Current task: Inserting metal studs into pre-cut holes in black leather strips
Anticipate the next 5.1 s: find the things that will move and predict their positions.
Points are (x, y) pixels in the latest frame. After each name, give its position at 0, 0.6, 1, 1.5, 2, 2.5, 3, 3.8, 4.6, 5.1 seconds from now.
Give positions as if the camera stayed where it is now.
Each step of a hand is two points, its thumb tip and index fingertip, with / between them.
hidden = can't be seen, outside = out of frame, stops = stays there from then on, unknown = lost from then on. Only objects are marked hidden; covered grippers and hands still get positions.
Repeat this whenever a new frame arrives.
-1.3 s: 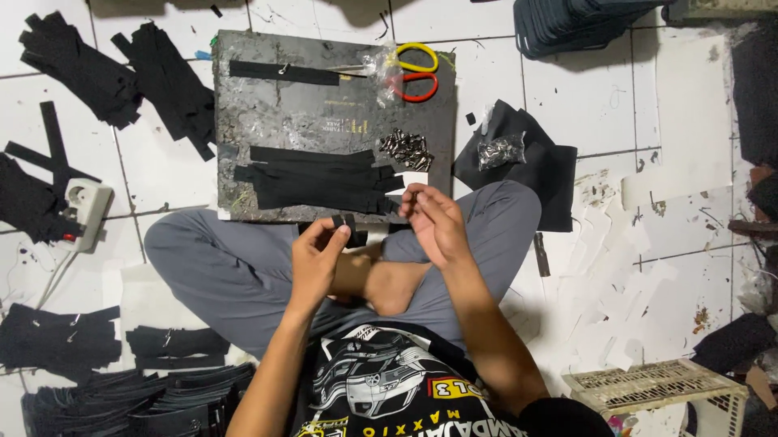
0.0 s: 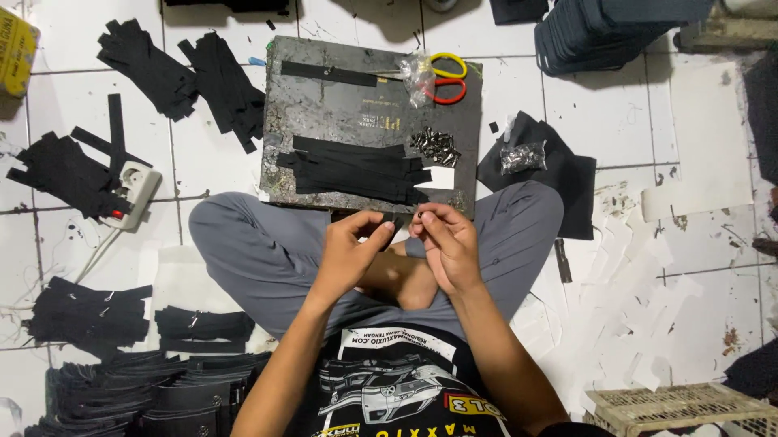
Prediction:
small metal zipper slider: (418, 216) (407, 215) (403, 218) (399, 224) (397, 226) (398, 221) (396, 219) (391, 224) (388, 218) hidden
right hand: (426, 215)/(421, 205) (415, 216)/(411, 208) (412, 219)/(409, 211) (407, 225)/(404, 218) (402, 229)/(399, 222) (401, 227)/(403, 214) (401, 224)/(400, 218) (400, 216)/(398, 212) (391, 229)/(392, 222) (397, 228)/(397, 222)

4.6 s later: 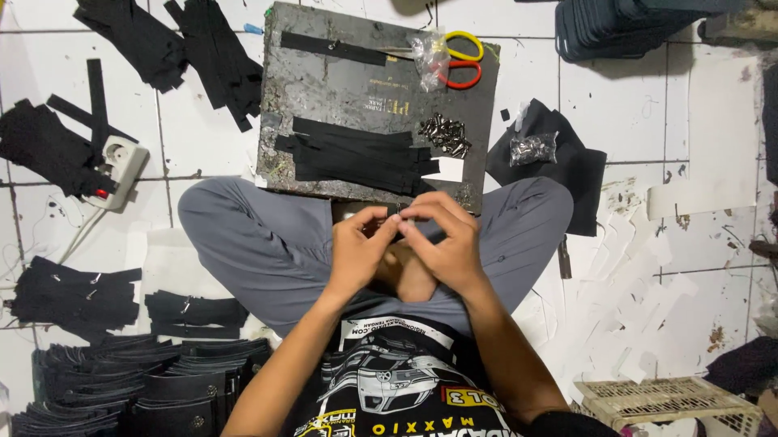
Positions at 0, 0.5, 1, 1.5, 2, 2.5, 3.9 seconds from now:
black zipper strip: (396, 214) (400, 223) (402, 228) (400, 224) stops

